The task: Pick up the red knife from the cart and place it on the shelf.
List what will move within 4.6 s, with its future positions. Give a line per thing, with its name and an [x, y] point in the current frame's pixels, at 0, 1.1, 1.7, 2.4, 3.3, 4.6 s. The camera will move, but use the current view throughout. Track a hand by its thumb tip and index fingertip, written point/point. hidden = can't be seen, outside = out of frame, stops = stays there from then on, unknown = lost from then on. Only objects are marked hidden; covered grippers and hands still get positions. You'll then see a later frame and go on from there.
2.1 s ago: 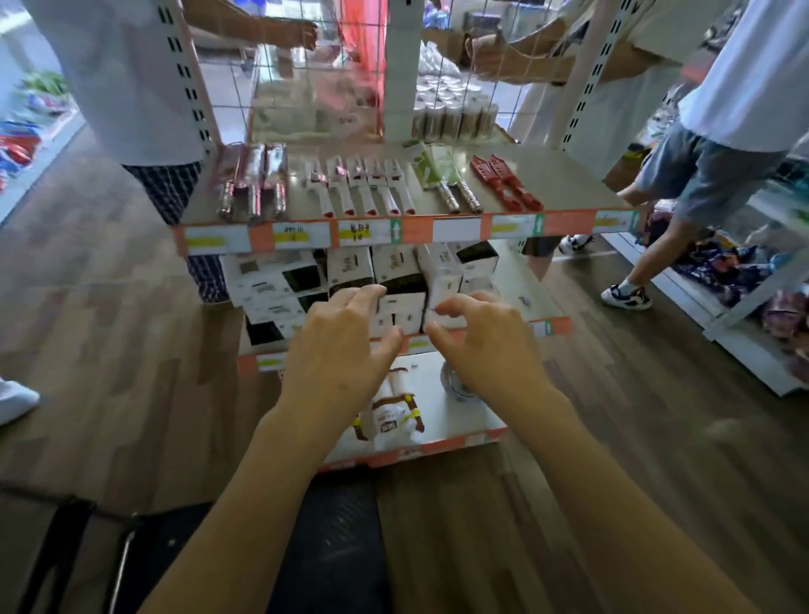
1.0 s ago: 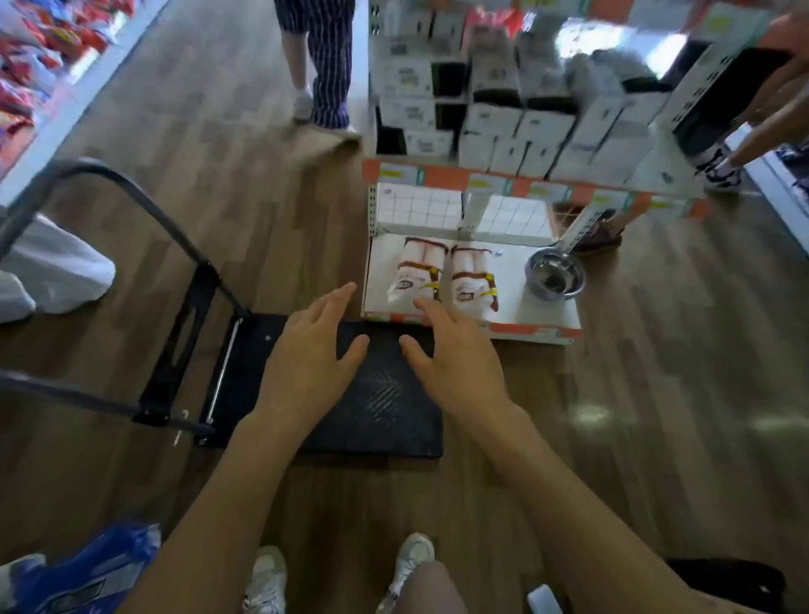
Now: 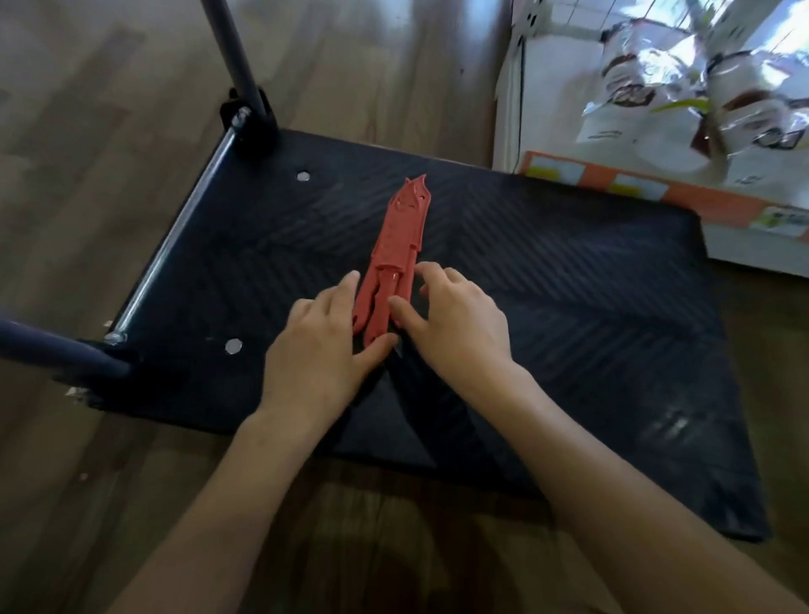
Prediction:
red sheathed knife: [392, 263] [412, 268] [431, 260] hidden hidden hidden
red sheathed knife: [411, 257] [407, 251] [443, 267] hidden hidden hidden
red sheathed knife: [372, 276] [372, 276] [383, 259] outside outside hidden
left hand: [395, 330]/[353, 257] [387, 322]/[372, 327] [397, 305]/[411, 306] unknown
right hand: [387, 288]/[407, 266] [397, 314]/[425, 312] [433, 318]/[436, 329] unknown

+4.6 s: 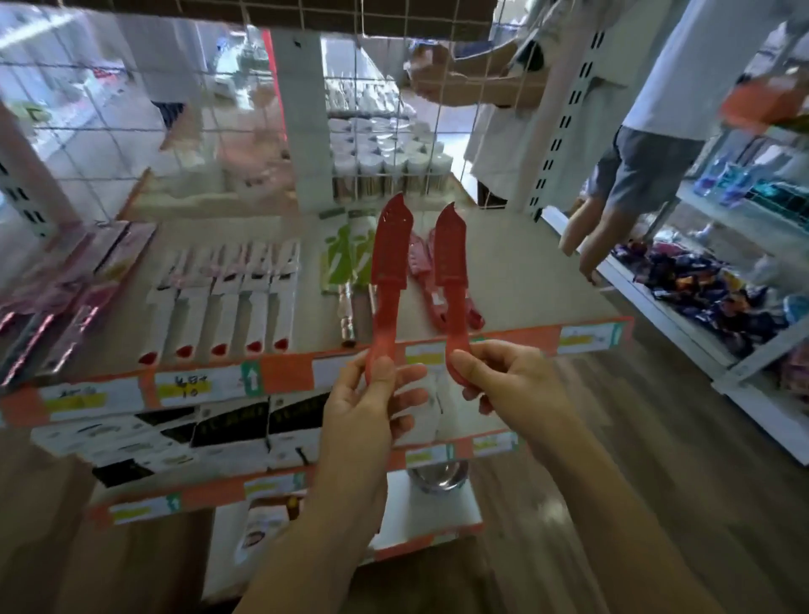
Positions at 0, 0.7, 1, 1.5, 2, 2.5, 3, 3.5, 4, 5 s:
red sheathed knife: [389, 286] [440, 235] [441, 241] [455, 249] [492, 251] [498, 275] [496, 275] stops
red sheathed knife: [453, 286] [473, 271] stops
left hand: [390, 348]/[403, 345] [447, 278]/[458, 276] [450, 279]/[461, 276] [464, 286]/[474, 281] [499, 290]/[498, 279] [479, 285]/[482, 266] [474, 283]/[481, 266] [457, 279]/[465, 264] [323, 331]/[332, 319] outside
right hand: [446, 350]/[448, 367] [487, 294]/[490, 315] [482, 300]/[488, 317] [478, 274]/[477, 292] [483, 267]/[482, 280] [494, 288]/[499, 307] [493, 283]/[491, 282] [494, 277]/[503, 278] [391, 310]/[391, 291] outside

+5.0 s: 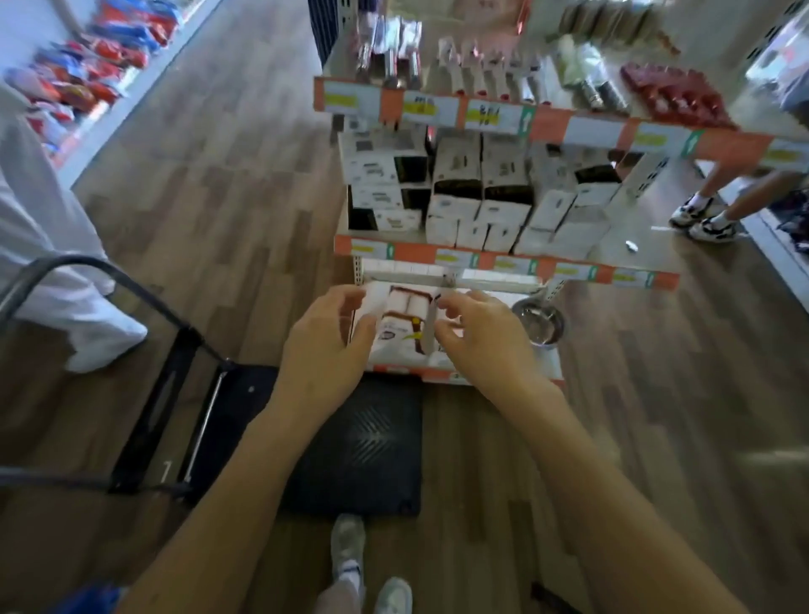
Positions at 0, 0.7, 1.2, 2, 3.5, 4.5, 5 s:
red sheathed knife: hidden [275, 404] [275, 404] [304, 415] [583, 232] [711, 162] [702, 135]
left hand: [367, 310]/[364, 284] [320, 424]/[315, 407] [302, 438]/[292, 427] [314, 433]/[313, 424] [582, 305]/[610, 299] [744, 105]/[745, 92] [740, 77]/[736, 78]
right hand: [435, 309]/[434, 290] [348, 424]/[350, 414] [332, 443]/[333, 435] [340, 431]/[341, 424] [601, 224]/[590, 268] [766, 102]/[743, 120] [747, 79]/[752, 88]

